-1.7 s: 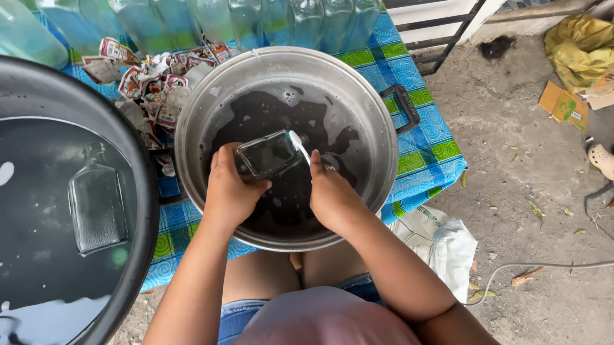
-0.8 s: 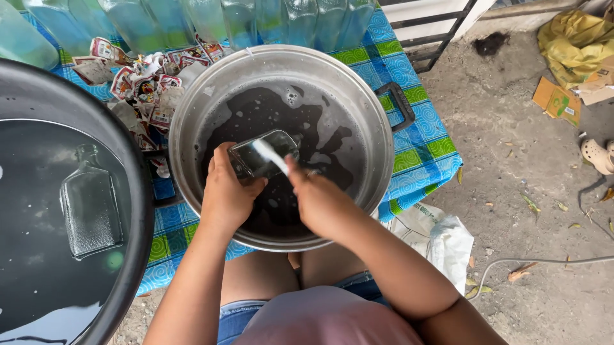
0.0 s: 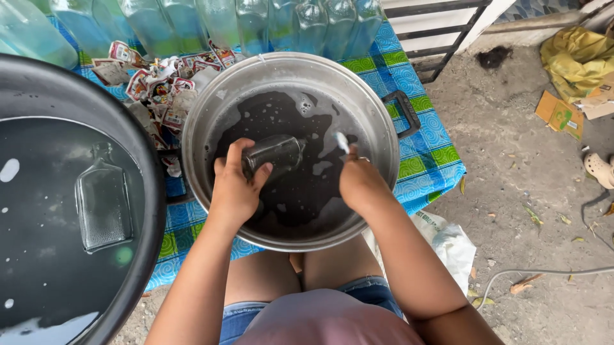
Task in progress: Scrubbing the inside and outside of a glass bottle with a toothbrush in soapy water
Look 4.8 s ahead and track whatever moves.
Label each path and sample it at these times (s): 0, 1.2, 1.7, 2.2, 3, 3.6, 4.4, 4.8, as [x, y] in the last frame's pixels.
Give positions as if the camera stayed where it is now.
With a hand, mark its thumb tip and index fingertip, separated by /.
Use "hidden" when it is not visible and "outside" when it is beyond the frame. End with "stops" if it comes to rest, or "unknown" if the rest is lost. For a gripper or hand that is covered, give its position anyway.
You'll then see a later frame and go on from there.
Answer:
white toothbrush: [345, 147] [307, 153] [297, 153] [312, 153] [280, 167] [337, 147] [292, 155] [282, 161]
left hand: [269, 165]/[251, 144] [272, 181]/[242, 152] [273, 182]/[248, 137] [268, 176]/[244, 136] [274, 179]/[244, 151] [268, 164]/[253, 145] [280, 180]/[253, 153] [282, 183]/[253, 154]
right hand: [355, 175]/[356, 148] [321, 181]/[314, 151] [313, 186]/[307, 154] [322, 185]/[323, 156] [305, 203]/[290, 166] [353, 172]/[347, 147] [312, 187]/[300, 153] [306, 195]/[291, 162]

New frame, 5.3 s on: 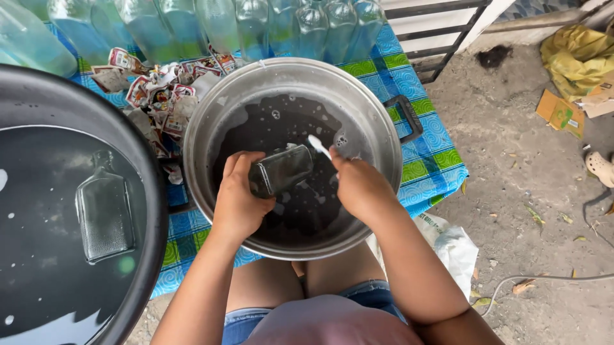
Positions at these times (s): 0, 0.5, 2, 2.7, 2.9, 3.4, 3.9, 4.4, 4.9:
white toothbrush: [324, 151] [299, 163] [275, 180] [293, 169] [302, 163] [276, 179] [326, 162] [288, 169] [288, 172]
flat clear glass bottle: [283, 170] [286, 172] [281, 163] [274, 163] [274, 164] [278, 161] stops
left hand: [273, 200]/[264, 158] [262, 200]/[268, 156] [273, 190]/[248, 158] [276, 187]/[245, 152] [277, 188]/[246, 158] [269, 190]/[247, 157] [272, 185]/[244, 150] [273, 183]/[246, 150] [270, 188]/[247, 154]
right hand: [343, 177]/[333, 152] [318, 186]/[301, 161] [301, 210]/[285, 178] [314, 200]/[307, 170] [319, 193]/[315, 164] [302, 209]/[288, 175] [340, 187]/[337, 164] [305, 199]/[297, 174] [309, 205]/[298, 178]

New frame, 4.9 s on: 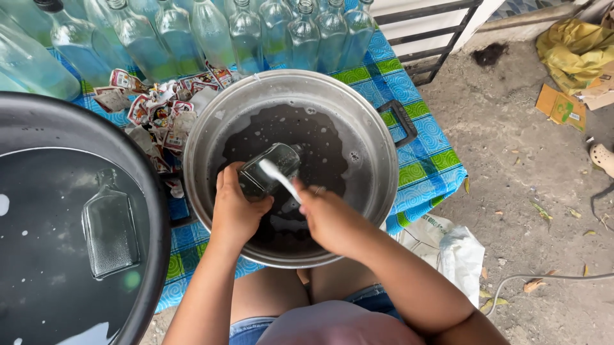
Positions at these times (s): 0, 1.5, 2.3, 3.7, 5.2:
white toothbrush: [284, 181] [289, 183] [291, 180] [324, 174] [266, 190]
right hand: [306, 213]/[295, 187] [308, 208]/[299, 191] [306, 209]/[298, 183] [343, 202]/[334, 175] [296, 222]/[275, 187]

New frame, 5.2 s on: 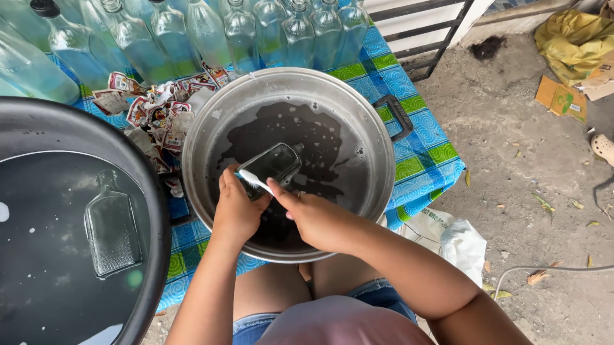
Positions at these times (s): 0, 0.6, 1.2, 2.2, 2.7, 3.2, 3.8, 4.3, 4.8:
white toothbrush: [263, 185] [304, 165] [294, 165] [283, 179] [300, 166] [272, 181] [338, 169] [291, 174] [320, 173]
left hand: [265, 194]/[237, 170] [268, 181]/[242, 159] [263, 200]/[241, 162] [270, 189]/[241, 168] [275, 192]/[246, 168] [262, 192]/[240, 154] [269, 190]/[242, 162] [267, 188]/[239, 161] [261, 190]/[242, 160]
right hand: [293, 217]/[272, 182] [320, 198]/[316, 162] [312, 194]/[304, 165] [308, 210]/[296, 191] [320, 196]/[312, 166] [296, 209]/[282, 180] [350, 198]/[351, 174] [314, 203]/[304, 173] [330, 205]/[336, 180]

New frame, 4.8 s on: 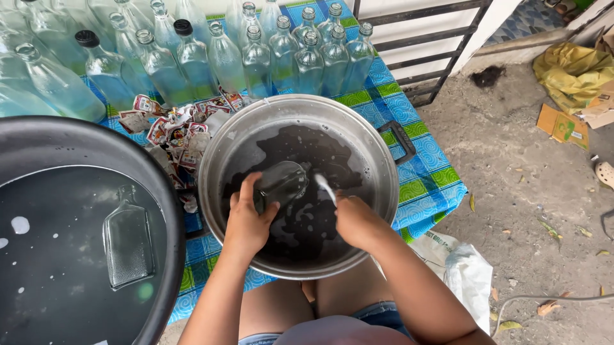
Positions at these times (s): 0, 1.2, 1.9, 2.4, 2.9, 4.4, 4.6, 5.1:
white toothbrush: [328, 190] [337, 176] [289, 196] [304, 185] [294, 192] [281, 197] [323, 175] [316, 182]
left hand: [272, 205]/[255, 176] [276, 208]/[261, 179] [278, 215]/[256, 179] [280, 201]/[251, 185] [278, 204]/[254, 178] [278, 214]/[241, 165] [277, 219]/[237, 164] [281, 218]/[267, 181]
right hand: [338, 221]/[343, 196] [353, 208]/[347, 177] [314, 221]/[295, 193] [318, 211]/[309, 177] [318, 219]/[303, 193] [307, 217]/[289, 195] [341, 199]/[333, 176] [338, 206]/[326, 185]

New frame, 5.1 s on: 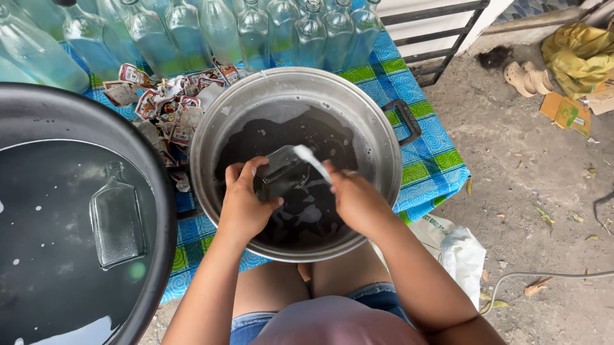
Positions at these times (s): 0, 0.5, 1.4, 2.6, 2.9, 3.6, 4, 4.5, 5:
white toothbrush: [316, 164] [334, 151] [321, 167] [290, 174] [297, 170] [312, 150] [308, 161] [299, 171] [295, 179]
flat clear glass bottle: [283, 171] [281, 165] [64, 243] stops
flat clear glass bottle: [311, 37] [311, 37] [311, 37] [264, 31] [262, 66] [256, 159] [273, 172] [279, 177] [281, 177]
left hand: [279, 200]/[265, 161] [279, 183]/[256, 158] [89, 268]/[24, 272] [268, 13]/[256, 0] unknown
right hand: [338, 189]/[326, 167] [346, 178]/[346, 156] [339, 189]/[332, 169] [306, 205]/[305, 175] [315, 198]/[311, 170] [324, 182]/[326, 155] [326, 193]/[310, 165] [324, 201]/[306, 175] [320, 202]/[306, 180]

